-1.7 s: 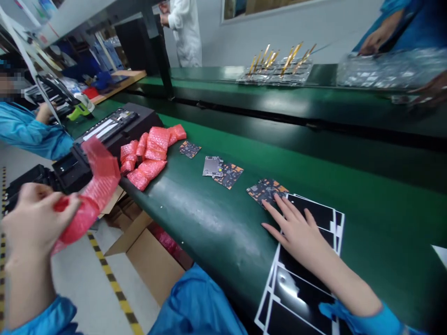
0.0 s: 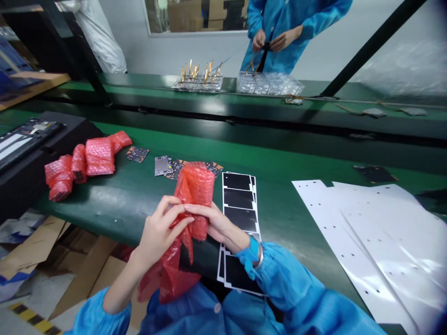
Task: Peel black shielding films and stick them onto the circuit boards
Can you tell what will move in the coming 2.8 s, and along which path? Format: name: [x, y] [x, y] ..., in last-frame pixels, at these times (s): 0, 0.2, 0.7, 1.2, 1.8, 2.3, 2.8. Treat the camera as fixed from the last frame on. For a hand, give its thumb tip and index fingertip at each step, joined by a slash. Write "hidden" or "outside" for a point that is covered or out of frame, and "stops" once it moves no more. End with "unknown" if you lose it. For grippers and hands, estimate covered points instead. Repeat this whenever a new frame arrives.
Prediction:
red bubble wrap package: [190, 209] [186, 207] [184, 209] [181, 213] [181, 213] [187, 200] [192, 199]
left hand: [187, 215]/[187, 210] [189, 216]/[191, 210] [174, 210]/[183, 204] [180, 210]/[183, 210] [183, 217]/[193, 227] [169, 201]/[172, 209] [182, 202]/[175, 201]
right hand: [184, 206]/[183, 197] [184, 192]/[182, 192] [183, 196]/[182, 192] [185, 197]/[184, 190] [181, 191]/[188, 184] [204, 178]/[192, 181] [207, 179]/[187, 183]

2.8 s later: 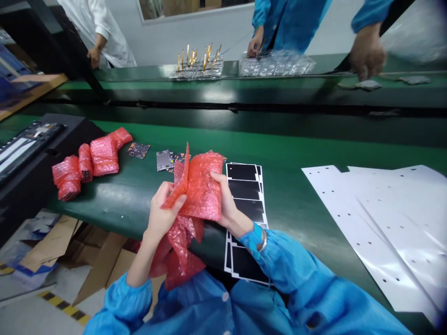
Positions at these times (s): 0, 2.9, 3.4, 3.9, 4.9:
red bubble wrap package: [196, 194] [314, 320] [314, 320] [314, 320] hidden
white backing sheet of black films: [247, 214] [247, 214] [247, 214] [247, 214] [254, 204]

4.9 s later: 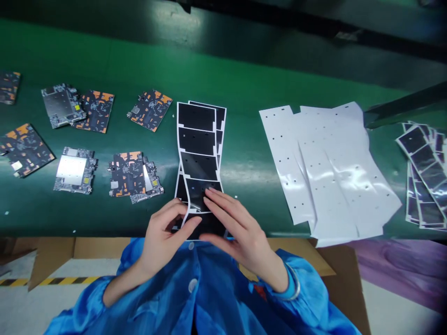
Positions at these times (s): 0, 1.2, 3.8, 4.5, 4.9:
white backing sheet of black films: [199, 167] [208, 169] [208, 169] [208, 169] [194, 177]
black shielding film: [203, 195] [184, 216] hidden [183, 83] [183, 83]
circuit board: [126, 174] [126, 174] [189, 203] [182, 82] [182, 82]
black shielding film: [199, 167] [199, 167] [199, 167] [199, 167] [198, 176]
left hand: [196, 218]/[194, 225] [193, 227]/[183, 209] [190, 233]/[186, 207] [183, 152]/[176, 137] [198, 197]/[195, 199]
right hand: [201, 234]/[201, 199] [224, 206]/[219, 191] [222, 206]/[233, 215] [199, 204]/[211, 170] [202, 209]/[200, 183]

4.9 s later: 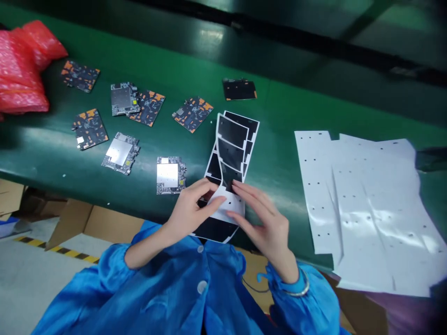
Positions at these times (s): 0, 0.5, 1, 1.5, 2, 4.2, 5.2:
white backing sheet of black films: [227, 177] [219, 181] [211, 175] [220, 173] [220, 173] [220, 173] [223, 170]
black shielding film: [231, 177] [224, 185] [221, 179] [222, 184] [247, 175] [238, 200] [257, 63]
circuit board: [170, 175] [170, 175] [170, 175] [170, 171] [156, 158] hidden [257, 62]
left hand: [224, 197]/[220, 199] [226, 204]/[229, 208] [218, 199]/[219, 186] [193, 193]/[186, 169] [148, 167]/[140, 144] unknown
right hand: [224, 210]/[231, 184] [232, 201]/[225, 203] [244, 197]/[239, 190] [245, 189]/[246, 192] [269, 186]/[273, 185] [255, 206]/[270, 215] [213, 200]/[226, 163]

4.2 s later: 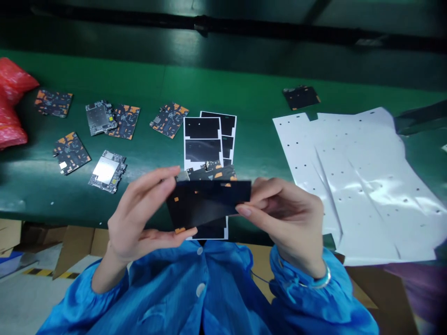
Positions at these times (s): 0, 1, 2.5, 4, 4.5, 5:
white backing sheet of black films: [205, 167] [202, 174] [198, 196] stops
black shielding film: [208, 203] [393, 68] stops
black shielding film: [203, 150] [200, 150] [208, 166] [235, 191] [229, 197] [235, 196]
circuit board: [169, 119] [169, 119] [169, 119] [215, 183] [222, 181] [225, 183]
right hand: [232, 204]/[246, 211] [202, 203]/[207, 165] [226, 166]/[226, 164] [261, 201]/[279, 206] [253, 200]/[270, 203] [262, 202]/[279, 206]

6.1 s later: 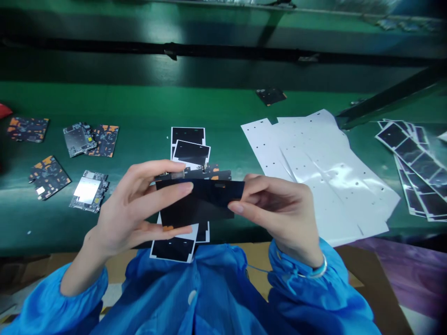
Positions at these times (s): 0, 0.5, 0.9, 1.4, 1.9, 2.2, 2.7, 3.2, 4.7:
black shielding film: [199, 201] [199, 199] [201, 197] [246, 194] [209, 198] [209, 200] [205, 200] [200, 194] [200, 209]
circuit board: [196, 191] [195, 190] [194, 189] [189, 187] [198, 188] [203, 188] [200, 188] [197, 188] [199, 206]
left hand: [190, 224]/[195, 183] [194, 213]/[191, 180] [185, 214]/[192, 194] [190, 223]/[178, 162] unknown
right hand: [224, 205]/[237, 207] [226, 203]/[239, 204] [227, 202]/[241, 203] [268, 199]/[278, 199] [231, 203]/[244, 204] [232, 201]/[246, 205] [228, 203]/[246, 205] [228, 198]/[238, 203] [234, 163]/[223, 195]

